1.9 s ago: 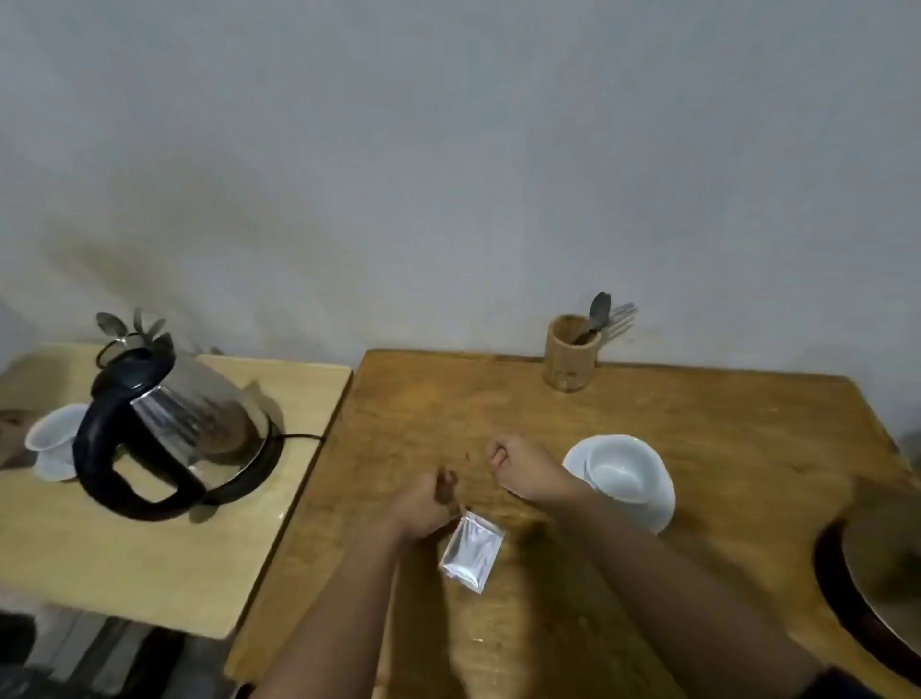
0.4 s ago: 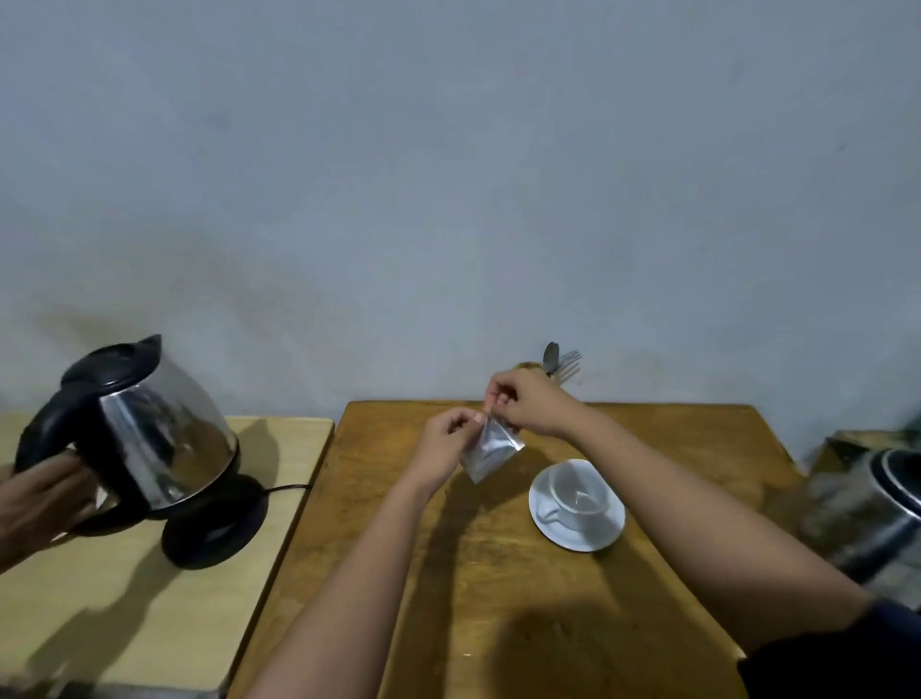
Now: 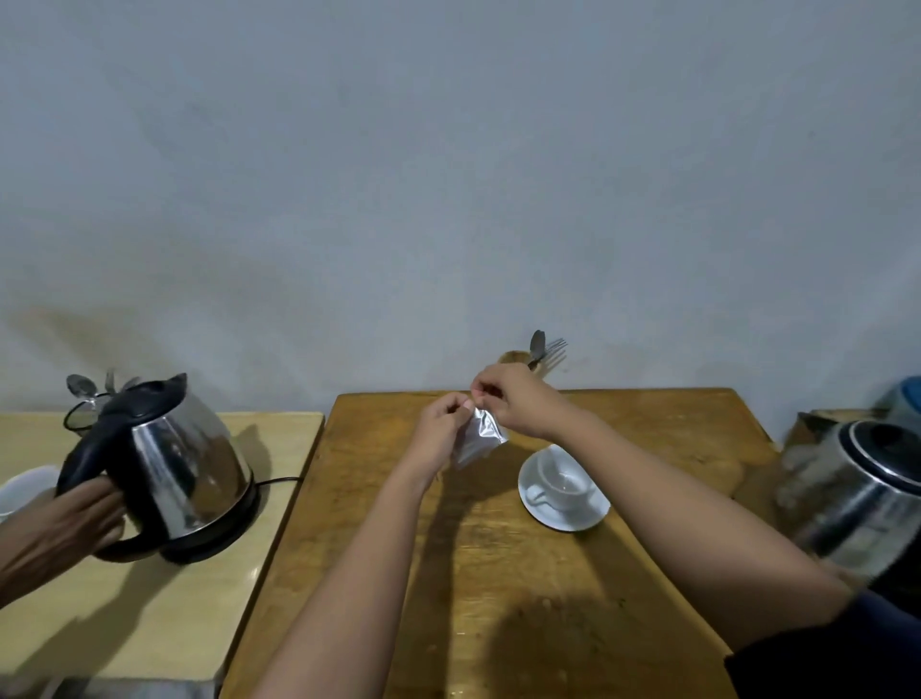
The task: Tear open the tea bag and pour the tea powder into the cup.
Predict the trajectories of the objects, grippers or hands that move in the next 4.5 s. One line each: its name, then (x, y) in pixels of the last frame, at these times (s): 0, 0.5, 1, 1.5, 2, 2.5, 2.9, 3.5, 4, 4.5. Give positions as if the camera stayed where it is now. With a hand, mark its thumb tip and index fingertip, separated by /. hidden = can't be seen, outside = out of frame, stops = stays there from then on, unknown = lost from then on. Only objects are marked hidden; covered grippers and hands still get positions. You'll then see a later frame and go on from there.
silver foil tea sachet: (479, 437) (445, 427) (414, 408) (391, 439) (417, 457) (547, 397) (605, 427) (579, 457) stops
narrow silver foil strip: hidden hidden hidden (469, 554) (469, 574) stops
left hand: (472, 403)/(475, 419) (436, 399)/(451, 416) (391, 377)/(410, 393) (372, 415)/(381, 415) (399, 430)/(405, 429) (528, 375)/(533, 370) (585, 425)/(583, 420) (566, 447)/(574, 448) (563, 456)/(563, 462) (562, 442)/(562, 450)
right hand: (481, 398)/(479, 404) (458, 424)/(459, 430) (452, 431)/(449, 433) (477, 524)/(470, 528) (462, 521)/(453, 508) (547, 407)/(543, 406) (612, 427)/(613, 426) (594, 446)/(587, 449) stops

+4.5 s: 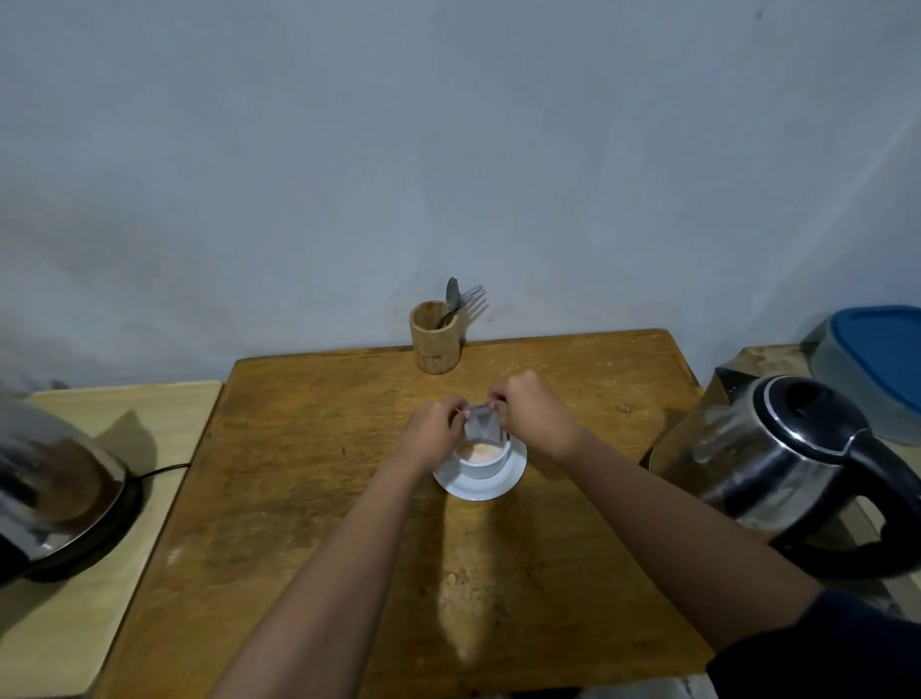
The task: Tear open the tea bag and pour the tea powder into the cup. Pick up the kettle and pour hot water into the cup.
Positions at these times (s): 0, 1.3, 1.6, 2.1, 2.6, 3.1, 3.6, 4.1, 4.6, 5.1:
silver foil tea sachet: (484, 425) (373, 495) (355, 560) (358, 562) (362, 560) (334, 554) stops
steel electric kettle with black handle: (766, 461) (766, 461) (766, 461) (766, 461) (766, 461) (766, 461) (766, 461) (739, 458) (673, 419) (588, 439)
left hand: (466, 410)/(468, 417) (356, 488)/(350, 499) (334, 554)/(326, 573) (338, 563)/(328, 541) (338, 566)/(340, 545) (435, 475)/(428, 454) (451, 460)/(455, 453) (444, 449)/(450, 443) (438, 454)/(440, 452) (435, 455)/(444, 462)
right hand: (502, 404)/(493, 413) (386, 475)/(384, 472) (369, 541)/(357, 536) (369, 550)/(360, 532) (395, 542)/(367, 502) (683, 332)/(670, 320) outside/(875, 498) outside/(875, 481) (773, 322)/(776, 378) (603, 334)/(631, 371)

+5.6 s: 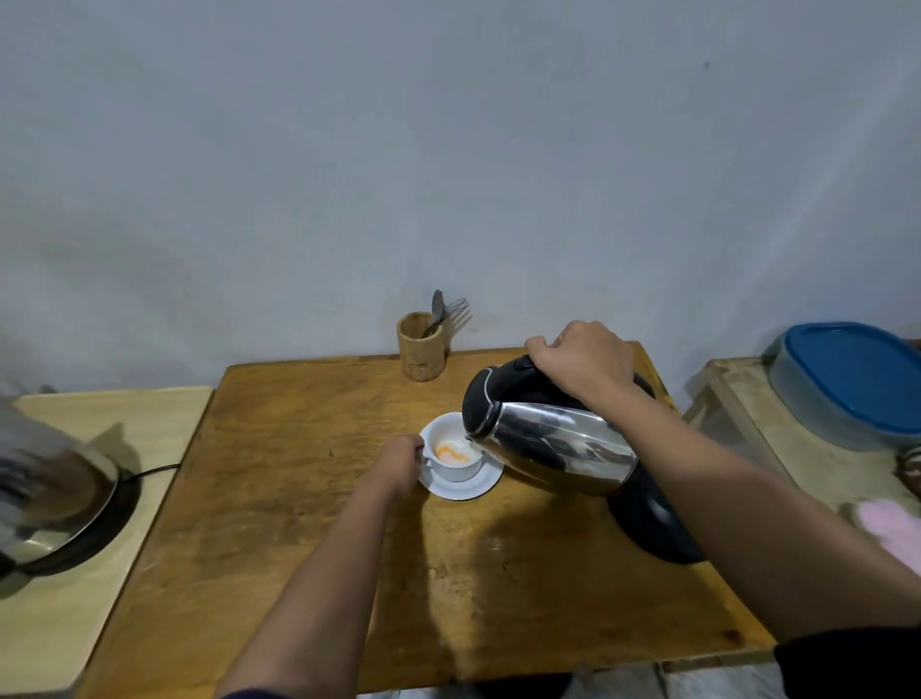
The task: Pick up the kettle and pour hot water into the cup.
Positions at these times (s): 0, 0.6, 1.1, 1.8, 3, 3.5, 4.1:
steel electric kettle with black handle: (550, 429) (549, 424) (552, 422) (553, 415) (555, 412) (556, 414) (552, 420)
left hand: (416, 459)/(429, 466) (418, 453)/(424, 449) (419, 455)/(425, 444) stops

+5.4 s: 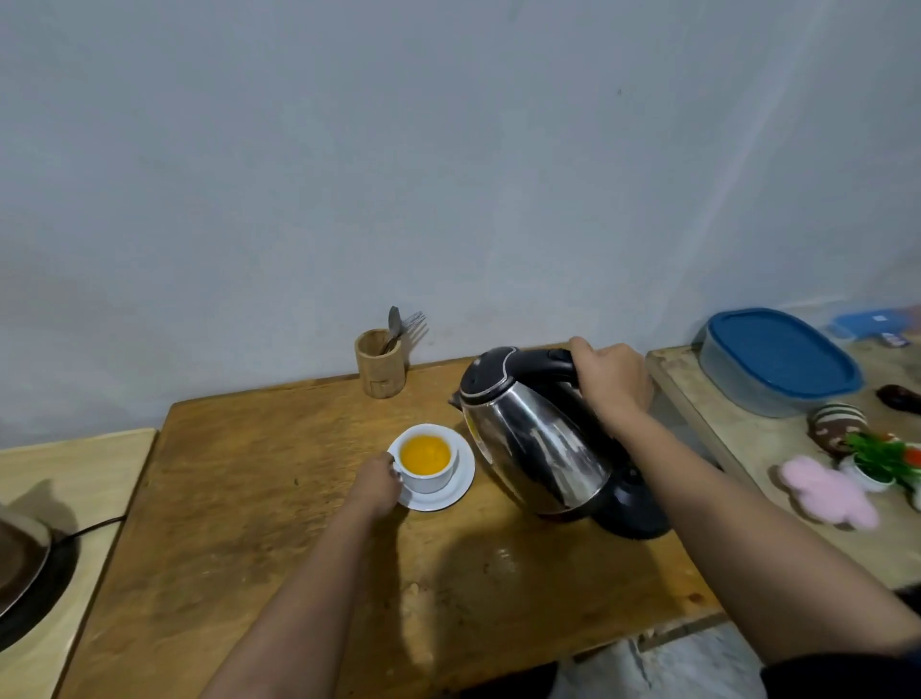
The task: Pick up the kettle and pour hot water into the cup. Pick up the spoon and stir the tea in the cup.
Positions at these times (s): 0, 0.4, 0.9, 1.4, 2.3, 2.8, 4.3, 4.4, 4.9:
steel electric kettle with black handle: (532, 435) (622, 426) (667, 441) (673, 448) (673, 454) (673, 431) stops
metal spoon: (394, 331) (394, 331) (394, 331) (394, 331) (394, 331) (394, 331) (392, 332) (392, 330) (383, 284)
right hand: (579, 340)/(582, 378) (720, 377)/(702, 408) (794, 435)/(765, 451) (803, 456)/(765, 462) (802, 457)/(775, 471) (757, 404)/(744, 411) (389, 335)/(400, 347) (385, 336)/(390, 344) (374, 292)/(381, 296)

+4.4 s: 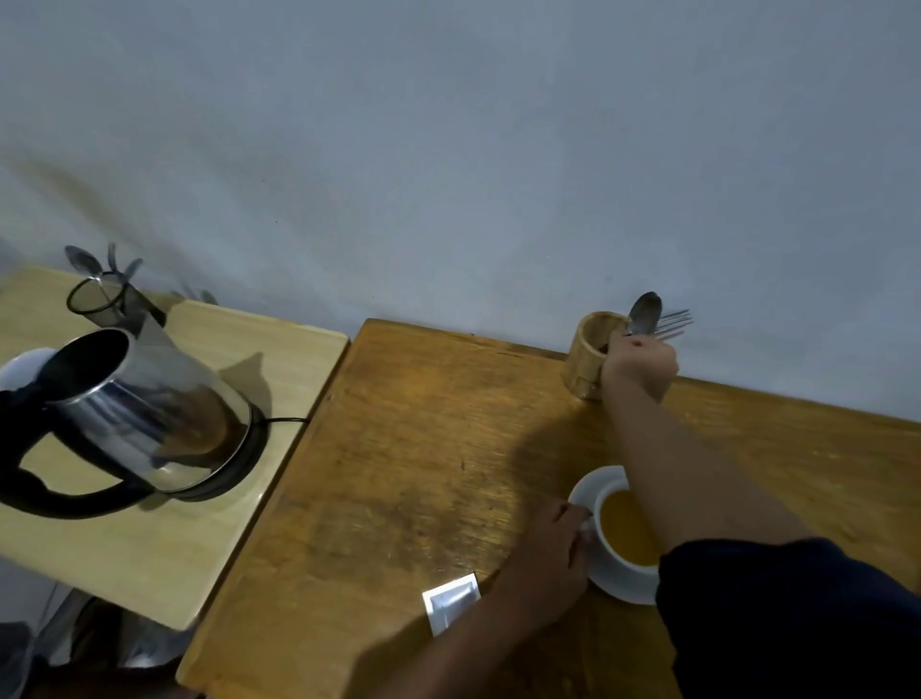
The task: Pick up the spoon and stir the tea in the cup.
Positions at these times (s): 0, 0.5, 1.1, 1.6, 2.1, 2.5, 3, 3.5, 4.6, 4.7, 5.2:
metal spoon: (635, 329) (693, 288) (709, 551) (668, 550) (668, 540) (665, 545) (673, 531) (654, 527) (662, 550) (653, 549) (682, 539)
right hand: (625, 334)/(624, 344) (671, 296)/(675, 302) (728, 532)/(717, 533) (676, 527)/(661, 522) (668, 523)/(661, 523) (649, 507)/(646, 509) (656, 507)/(647, 504) (642, 494)/(631, 490) (644, 510)/(641, 515) (637, 506)/(634, 512) (675, 491)/(669, 503)

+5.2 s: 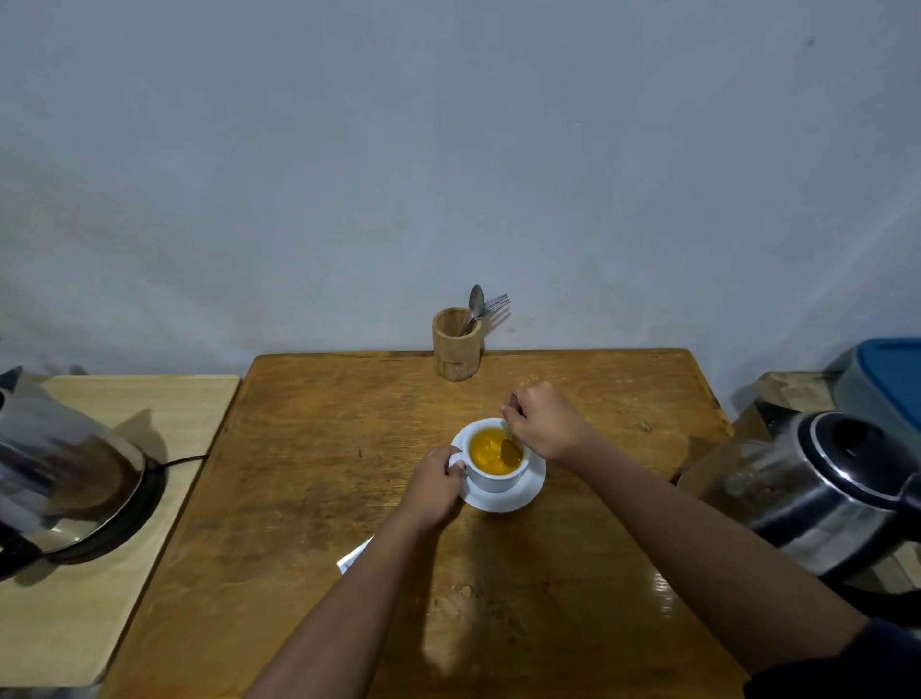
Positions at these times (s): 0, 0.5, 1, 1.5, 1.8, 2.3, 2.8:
metal spoon: (511, 432) (501, 426) (502, 445) (520, 403) (541, 414) (609, 452) (590, 490)
right hand: (503, 404)/(506, 418) (503, 400)/(503, 421) (497, 422)/(496, 433) (518, 393)/(517, 402) (552, 377)/(545, 397) (657, 466)/(649, 460) (588, 522)/(596, 510)

